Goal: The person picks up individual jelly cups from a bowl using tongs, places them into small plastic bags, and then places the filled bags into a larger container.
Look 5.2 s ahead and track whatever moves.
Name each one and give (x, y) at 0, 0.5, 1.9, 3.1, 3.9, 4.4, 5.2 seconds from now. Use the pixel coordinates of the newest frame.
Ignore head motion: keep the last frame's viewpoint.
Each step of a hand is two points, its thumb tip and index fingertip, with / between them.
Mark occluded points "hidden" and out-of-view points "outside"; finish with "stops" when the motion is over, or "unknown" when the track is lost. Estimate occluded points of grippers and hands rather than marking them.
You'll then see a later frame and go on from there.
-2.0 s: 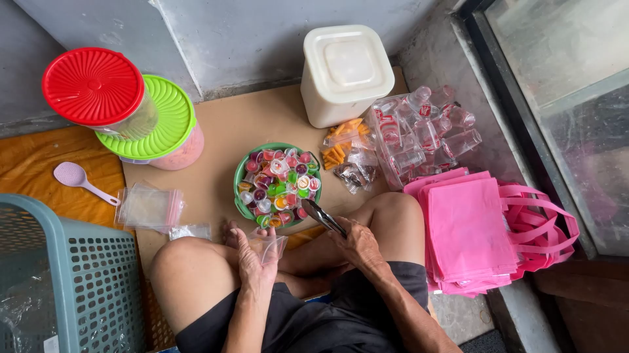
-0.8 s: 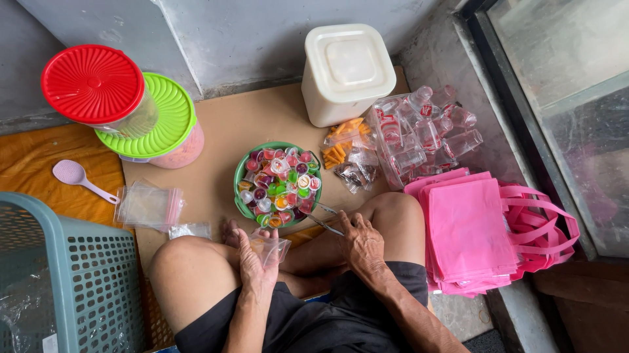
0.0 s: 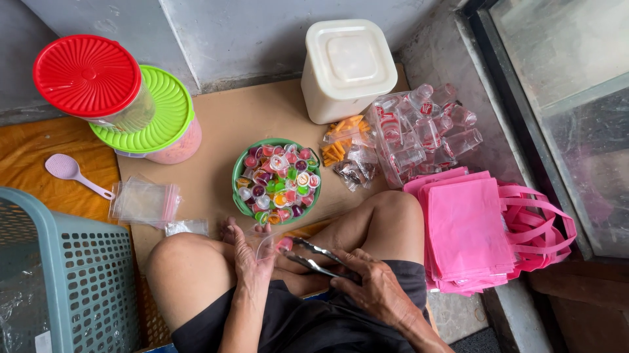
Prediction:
metal tongs: (318, 260) (307, 266) (309, 226) (299, 261) (317, 224) (321, 226) (320, 220)
small clear plastic bag: (262, 245) (268, 251) (261, 244) (267, 250) (257, 251) (265, 254) (297, 250)
red jelly cup: (284, 244) (267, 252) (258, 246) hidden hidden hidden (279, 241)
pink-red jelly cup: (284, 213) (284, 213) (287, 218) (268, 252) (257, 257) (264, 259) (297, 254)
left hand: (232, 224)/(238, 219) (244, 226)/(262, 230) (217, 229)/(230, 217) (239, 228)/(229, 220) (227, 228)/(232, 221) (234, 229)/(252, 225) (272, 238)/(281, 232)
right hand: (334, 282)/(331, 250) (315, 282)/(314, 253) (322, 236)/(315, 219) (307, 276)/(303, 245) (319, 245)/(336, 221) (311, 255)/(343, 213) (318, 240)/(323, 234)

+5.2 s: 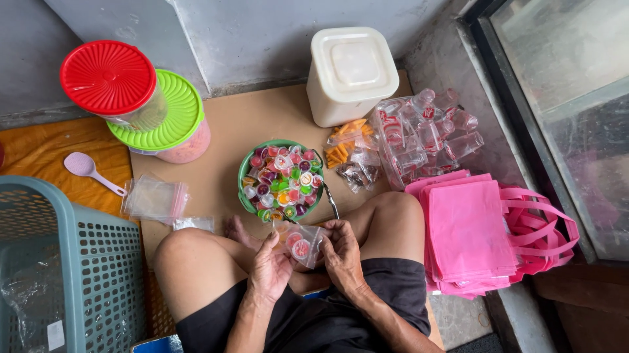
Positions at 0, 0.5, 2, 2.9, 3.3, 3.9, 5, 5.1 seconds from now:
small clear plastic bag: (300, 244) (312, 248) (316, 251) stops
red jelly cup: (283, 235) (293, 252) hidden hidden hidden hidden hidden hidden
pink-red jelly cup: (300, 248) (322, 254) (316, 256) stops
left hand: (276, 232)/(285, 227) (305, 259)/(301, 241) (308, 243)/(312, 242) (309, 245)/(306, 234) stops
right hand: (321, 235)/(325, 229) (333, 235)/(341, 230) (327, 240)/(333, 233) stops

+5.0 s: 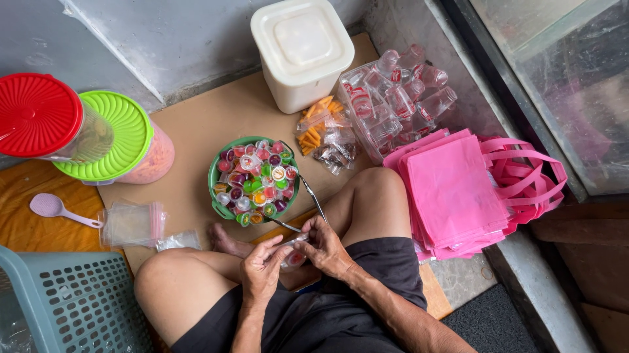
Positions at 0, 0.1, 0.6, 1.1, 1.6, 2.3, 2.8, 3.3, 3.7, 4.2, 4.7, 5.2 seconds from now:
small clear plastic bag: (294, 254) (293, 253) (293, 253) (295, 256) (296, 257) (296, 259) (297, 255) (338, 162) (340, 174) (339, 175) (310, 170) (303, 163)
pink-red jelly cup: (295, 258) (294, 257) (293, 257) (298, 261) (297, 261) (299, 260) (301, 258) (329, 202) (342, 176) (327, 174) (310, 172) (305, 166)
left hand: (288, 249)/(282, 236) (287, 249)/(280, 236) (285, 248)/(279, 235) (295, 254)/(282, 232) (286, 252)/(273, 231) (293, 256)/(291, 246) (280, 249)/(274, 239) (234, 254)/(225, 244) (234, 248)/(227, 239) (236, 243)/(231, 234) (236, 243)/(230, 235) (201, 244)/(195, 236)
right hand: (295, 243)/(304, 234) (297, 244)/(307, 231) (303, 239)/(315, 232) (298, 245)/(308, 236) (297, 247)/(311, 239) (296, 259)/(297, 253) (308, 246)/(311, 248) (339, 154)/(343, 160) (349, 152)/(349, 150) (345, 167)/(347, 164) (311, 176)/(306, 167) (305, 196)/(311, 175)

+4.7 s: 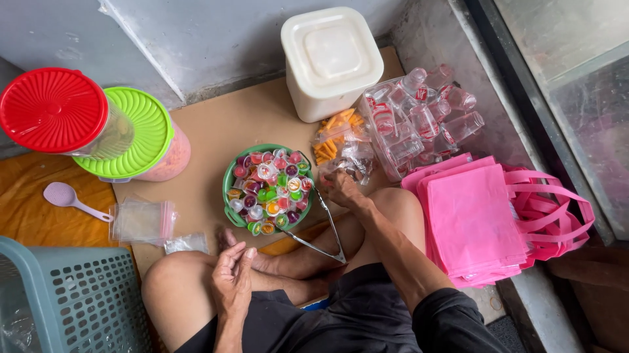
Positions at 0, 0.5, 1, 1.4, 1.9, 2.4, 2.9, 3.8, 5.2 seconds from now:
small clear plastic bag: hidden hidden hidden hidden hidden (141, 265) (216, 263) (267, 271) (268, 282)
left hand: (252, 252)/(245, 243) (217, 251)/(211, 242) (154, 270)/(149, 264) (162, 247)/(150, 249) (155, 270)/(160, 266) (135, 289)/(130, 288) (214, 283)/(203, 285) (284, 273)/(270, 259) (273, 263)/(273, 265)
right hand: (328, 186)/(323, 177) (323, 209)/(331, 188) (331, 239)/(337, 215) (329, 239)/(334, 215) (328, 240)/(332, 215) (329, 241)/(333, 215) (290, 276)/(287, 270) (290, 280)/(295, 270) (284, 296)/(276, 291)

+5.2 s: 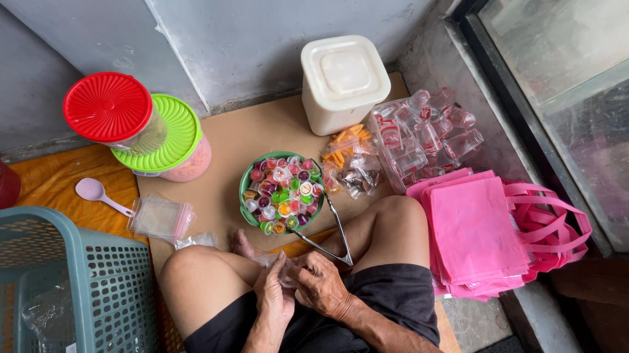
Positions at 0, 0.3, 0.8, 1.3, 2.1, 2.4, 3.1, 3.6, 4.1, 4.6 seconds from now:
metal tongs: (328, 235) (322, 229) (325, 226) (304, 243) (309, 260) (303, 265) (316, 232) (313, 236) (315, 239) (317, 239)
small clear plastic bag: (278, 268) (266, 261) (251, 247) (247, 245) (253, 243) (263, 249) stops
orange jelly cup: (278, 227) (278, 227) (278, 227) (278, 227) (273, 242) (269, 248) stops
orange jelly cup: (284, 209) (284, 209) (284, 209) (284, 209) (284, 209) (284, 209) (284, 209) (291, 224) stops
left hand: (283, 254)/(282, 256) (264, 247)/(261, 246) (244, 233)/(244, 234) (240, 232)/(241, 233) (252, 230)/(251, 232) (260, 234)/(241, 229) (262, 234)/(262, 232) stops
right hand: (294, 276)/(286, 271) (309, 248)/(321, 231) (328, 250)/(342, 222) (317, 257)/(314, 234) (322, 279)/(314, 250) (311, 284)/(310, 249) (322, 250)/(322, 226) (320, 251)/(318, 233) (325, 258)/(324, 237) (324, 258)/(324, 237)

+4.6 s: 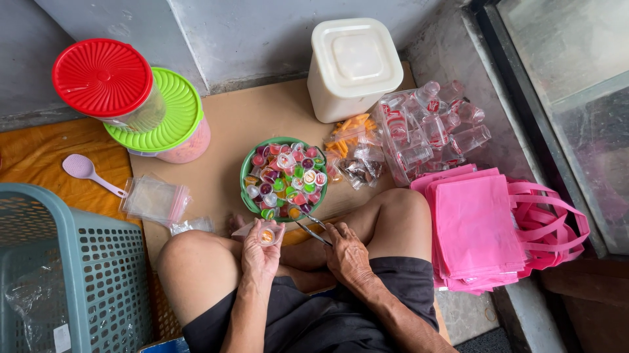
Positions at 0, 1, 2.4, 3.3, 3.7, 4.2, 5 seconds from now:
metal tongs: (314, 227) (308, 231) (319, 252) (313, 250) (311, 242) (314, 243) (303, 256)
orange jelly cup: (294, 213) (288, 212) (288, 212) (288, 212) hidden hidden (264, 235)
right hand: (324, 247)/(326, 226) (324, 249)/(321, 228) (317, 257)/(319, 264) (310, 257)/(310, 258) (308, 244)/(310, 250) (312, 251)/(315, 249) (311, 279)/(310, 246)

